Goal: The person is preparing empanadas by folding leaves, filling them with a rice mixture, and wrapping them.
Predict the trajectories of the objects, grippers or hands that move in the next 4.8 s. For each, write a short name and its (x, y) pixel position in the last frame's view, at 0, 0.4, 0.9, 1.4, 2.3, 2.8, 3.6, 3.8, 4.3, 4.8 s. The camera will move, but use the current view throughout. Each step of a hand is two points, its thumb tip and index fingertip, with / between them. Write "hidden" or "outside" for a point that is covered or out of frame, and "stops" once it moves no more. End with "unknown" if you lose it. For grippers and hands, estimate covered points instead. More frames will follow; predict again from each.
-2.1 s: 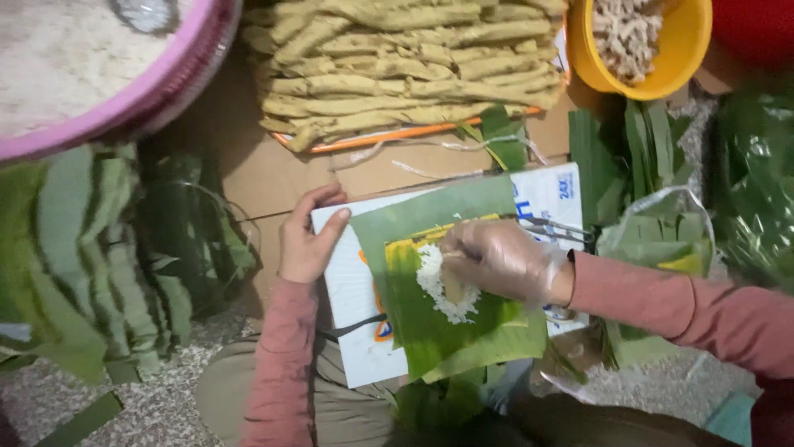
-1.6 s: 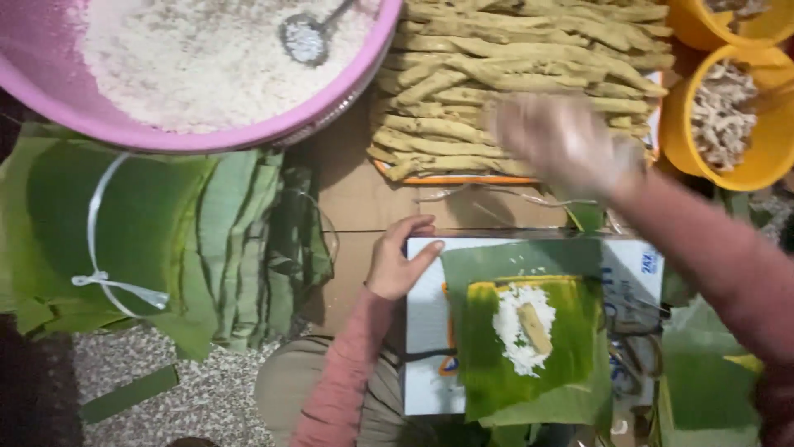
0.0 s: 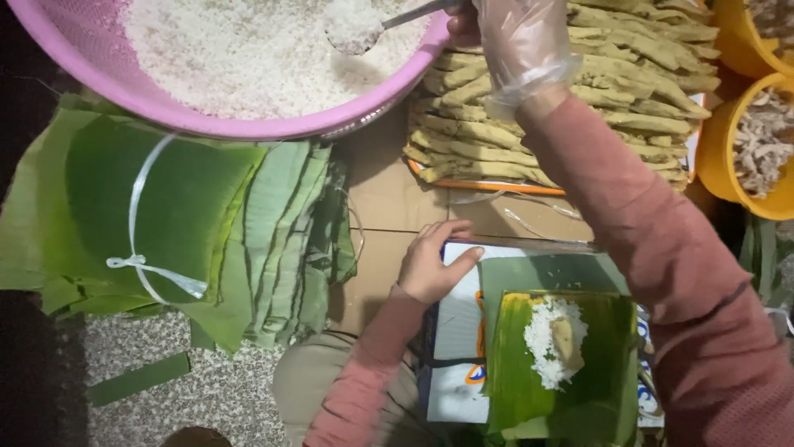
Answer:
metal spoon: (382, 25) (597, 201) (631, 375) (603, 346) (558, 95) (536, 87) (502, 74) (494, 71) stops
left hand: (475, 254)/(468, 226) (464, 255)/(455, 221) (546, 363)/(555, 357) (555, 345)/(564, 336) (494, 363)/(501, 357) (456, 380)/(453, 355) (480, 387)/(469, 367) (484, 377)/(474, 352) (510, 363)/(503, 358) (513, 371)/(507, 358)
right hand: outside outside/(771, 206) outside outside outside/(779, 130) (688, 380)/(685, 375) (650, 396)/(657, 363) (626, 377)/(639, 333) (624, 382)/(632, 358) (629, 381)/(629, 367)

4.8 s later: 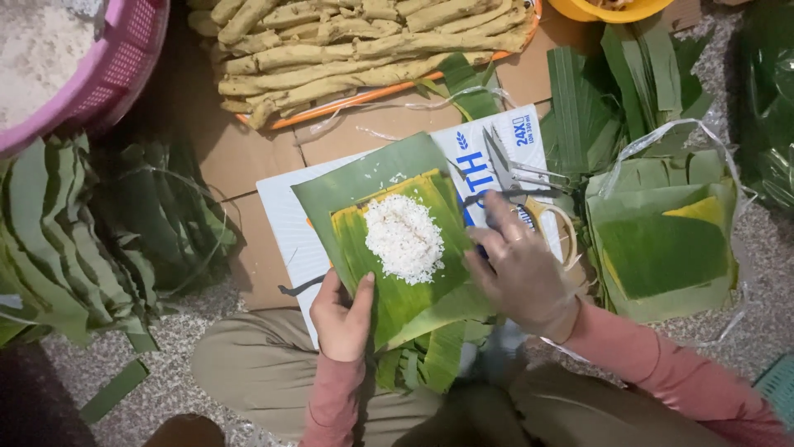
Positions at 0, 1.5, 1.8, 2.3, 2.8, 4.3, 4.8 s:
banana leaf wrapper with rice: (401, 242) (423, 242) (422, 245) (424, 253) (422, 252) stops
left hand: (369, 278)/(363, 269) (418, 268)/(409, 268) (434, 271)/(409, 271) (411, 259)/(401, 266) (417, 261)/(405, 266) (421, 248)/(392, 238) (422, 252)/(398, 233)
right hand: (464, 247)/(469, 233) (451, 265)/(444, 247) (434, 306)/(434, 257) (429, 266)/(416, 235) (434, 272)/(413, 236) (441, 246)/(417, 223) (427, 244)/(435, 222)

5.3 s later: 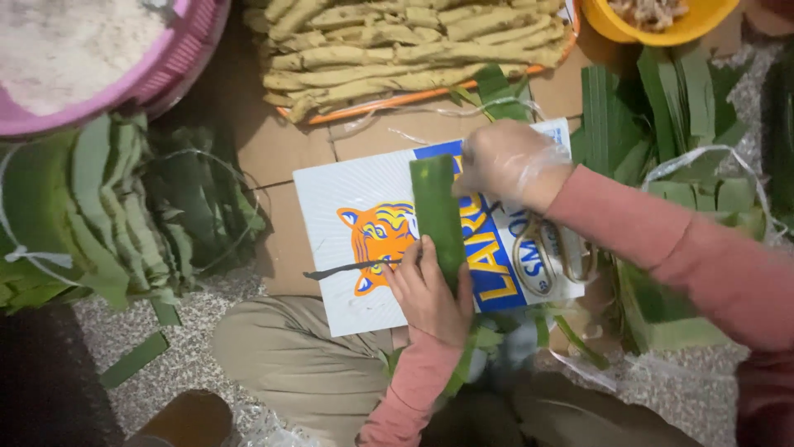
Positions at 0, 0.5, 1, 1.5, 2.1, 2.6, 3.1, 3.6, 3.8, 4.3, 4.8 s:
banana leaf wrapper with rice: (442, 242) (445, 203) (440, 242) (434, 232) (437, 237) (436, 237) (436, 237) (438, 242) stops
dark tying strip: (354, 266) (335, 250) (410, 194) (403, 200) (390, 200) (406, 226) (424, 239) (442, 235) (431, 242) stops
left hand: (464, 258)/(426, 234) (464, 264)/(444, 252) (459, 255)/(426, 232) (452, 251)/(423, 231) (448, 261)/(429, 240) (445, 256)/(427, 235) (444, 250)/(425, 234) (437, 243)/(430, 239) (439, 246)/(429, 253) (422, 251)/(416, 258) (414, 258)/(419, 251)
right hand: (461, 186)/(482, 177) (373, 247)/(384, 243) (472, 235)/(477, 226) (469, 253)/(441, 261) (450, 235)/(435, 238) (431, 231)/(432, 214) (442, 246)/(440, 239) (447, 244)/(447, 253) (450, 243)/(441, 249) (457, 239)/(457, 242) (460, 247)/(463, 243)

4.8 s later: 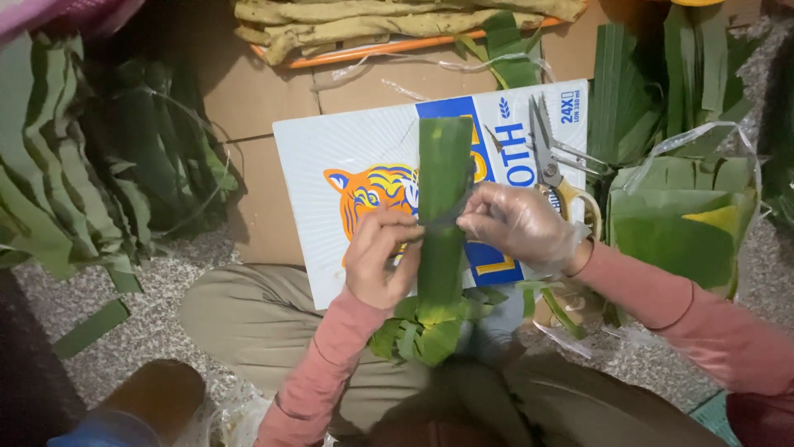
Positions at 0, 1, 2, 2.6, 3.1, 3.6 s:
left hand: (416, 236)/(423, 230) (371, 243)/(377, 233) (428, 226)/(426, 225) (428, 227)/(428, 235) (438, 237)/(433, 243) (427, 257)/(414, 259)
right hand: (464, 226)/(467, 221) (463, 213)/(468, 209) (446, 235)/(437, 235) (445, 237)/(443, 232) (456, 228)/(450, 226) (457, 200)/(460, 209)

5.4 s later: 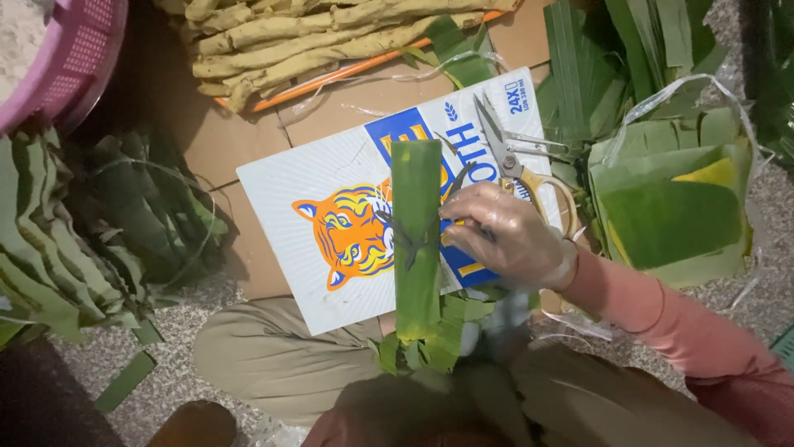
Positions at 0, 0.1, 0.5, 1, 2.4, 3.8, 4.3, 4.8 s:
banana leaf wrapper with rice: (417, 238) (417, 238) (424, 241) (420, 242) (461, 332) (441, 279) (447, 287) (450, 295)
gold-handled scissors: (511, 170) (511, 170) (511, 170) (511, 170) (564, 273) (544, 264) (528, 271) (536, 284)
right hand: (444, 230)/(444, 214) (446, 227)/(445, 214) (439, 212)/(458, 146) (396, 210)/(401, 143) (559, 300)/(534, 254) (551, 324)/(539, 218) (524, 313)/(524, 228) (533, 312)/(546, 230)

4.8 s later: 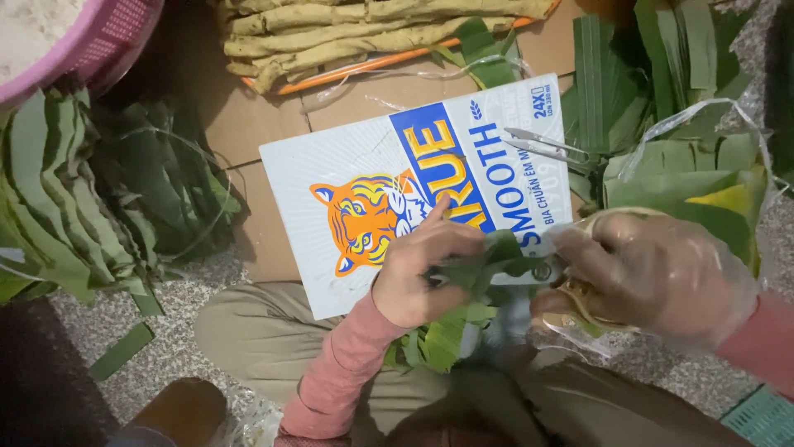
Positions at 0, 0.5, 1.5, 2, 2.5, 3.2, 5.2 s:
banana leaf wrapper with rice: (462, 271) (472, 273) (460, 258) (467, 261) (458, 259) (456, 248) (453, 300)
gold-handled scissors: (546, 269) (543, 275) (560, 263) (546, 264) (590, 257) (577, 262) (549, 203)
small banana leaf offcut: hidden hidden hidden hidden (535, 212) (492, 201) (492, 201)
left hand: (468, 292)/(479, 255) (481, 291)/(484, 256) (458, 281)/(462, 261) (468, 286)/(468, 259) (455, 280)/(471, 247) (469, 271)/(461, 234) (487, 286)/(460, 268)
right hand: (540, 297)/(560, 217) (537, 320)/(529, 212) (557, 283)/(566, 226) (554, 287)/(558, 226) (601, 308)/(576, 233) (569, 295)/(594, 249) (541, 232)/(568, 216)

